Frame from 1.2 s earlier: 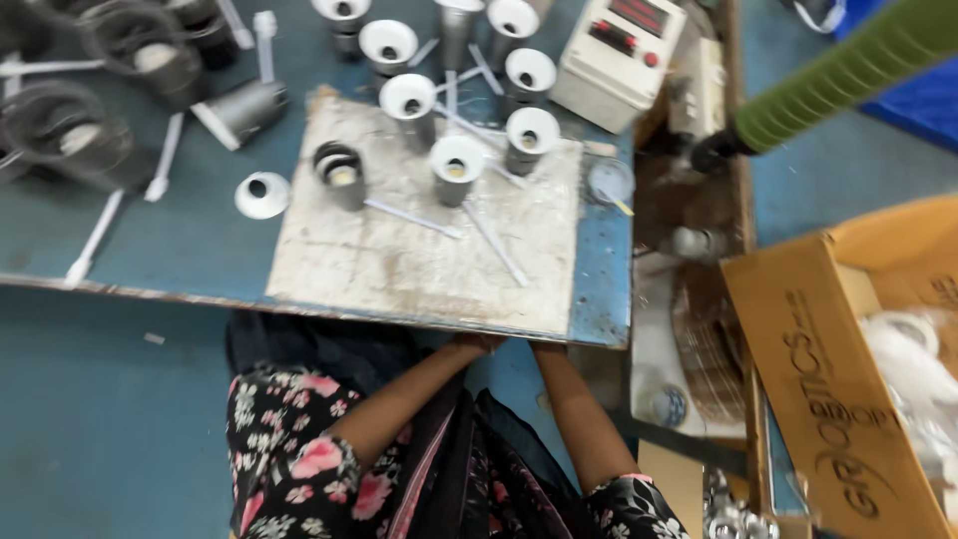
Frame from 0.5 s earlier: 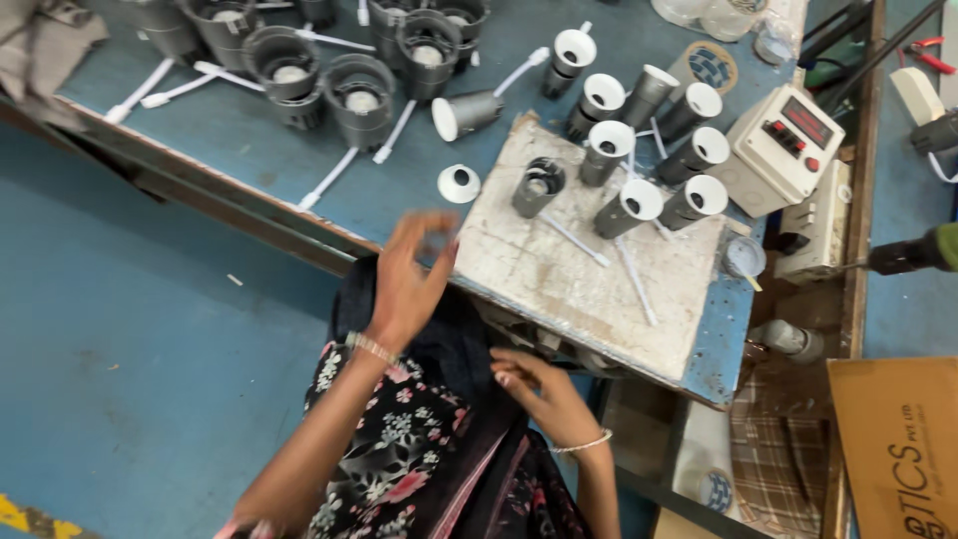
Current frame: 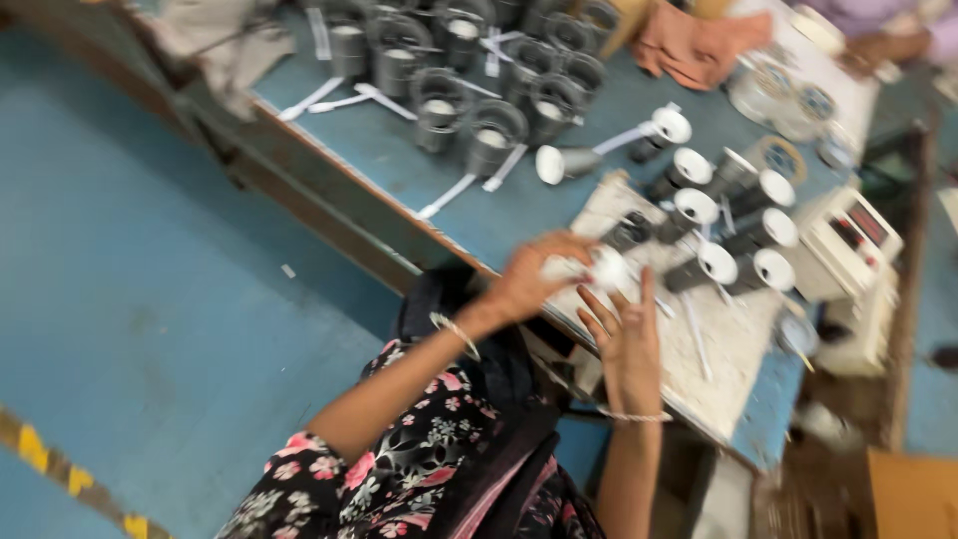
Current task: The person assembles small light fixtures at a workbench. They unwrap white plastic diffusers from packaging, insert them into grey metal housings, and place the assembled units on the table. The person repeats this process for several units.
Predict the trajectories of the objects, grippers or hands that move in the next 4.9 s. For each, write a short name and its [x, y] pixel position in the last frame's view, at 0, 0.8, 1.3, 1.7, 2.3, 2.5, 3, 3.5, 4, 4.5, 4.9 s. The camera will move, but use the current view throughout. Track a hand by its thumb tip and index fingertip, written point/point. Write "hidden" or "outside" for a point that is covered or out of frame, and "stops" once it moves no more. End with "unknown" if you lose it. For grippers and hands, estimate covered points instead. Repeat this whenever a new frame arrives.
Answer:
white plastic cone diffuser: [605, 269] [688, 328] [665, 302] [667, 282] [675, 294] [674, 292] [673, 295] [667, 295] [666, 293] [661, 293] [639, 288]
grey metal housing with white cable: [627, 232] [627, 262] [617, 297] [620, 295] [620, 292] [621, 293] [623, 296] [618, 294] [615, 299] [613, 295] [606, 295]
left hand: [588, 283]/[588, 266] [624, 290]/[631, 245] [614, 323]/[632, 281] [613, 325]/[634, 279] [613, 325]/[633, 255] [619, 326]/[633, 254] [625, 333]/[635, 257] [611, 324]/[629, 253] [604, 326]/[629, 255] stops
right hand: [634, 308]/[643, 273] [689, 341]/[703, 309] [654, 322]/[680, 282] [657, 303]/[672, 258] [667, 314]/[683, 271] [665, 315]/[680, 271] [665, 318]/[680, 274] [662, 319]/[673, 272] [661, 319]/[669, 271] [655, 317]/[664, 269] [637, 314]/[633, 262]

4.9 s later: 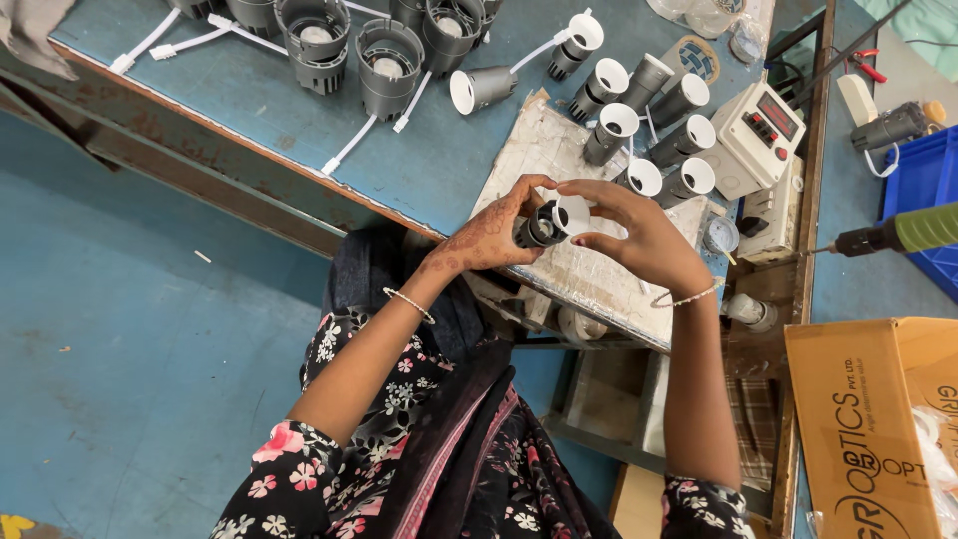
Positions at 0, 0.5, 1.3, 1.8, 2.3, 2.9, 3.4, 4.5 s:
white plastic cone diffuser: [570, 216] [555, 219] [558, 218] [558, 220] [556, 221] [557, 223] [553, 198] [539, 207]
left hand: [540, 255]/[554, 181] [544, 255]/[551, 183] [546, 256]/[551, 184] [546, 257]/[551, 184] [545, 260]/[551, 183] [538, 258]/[548, 184] [537, 236]/[540, 171] [529, 225]/[528, 197]
right hand: [572, 244]/[562, 189] [557, 248]/[542, 190] [558, 244]/[551, 193] [558, 246]/[548, 197] [557, 248]/[548, 203] [558, 251]/[552, 195] [557, 232]/[560, 189] [555, 215]/[558, 192]

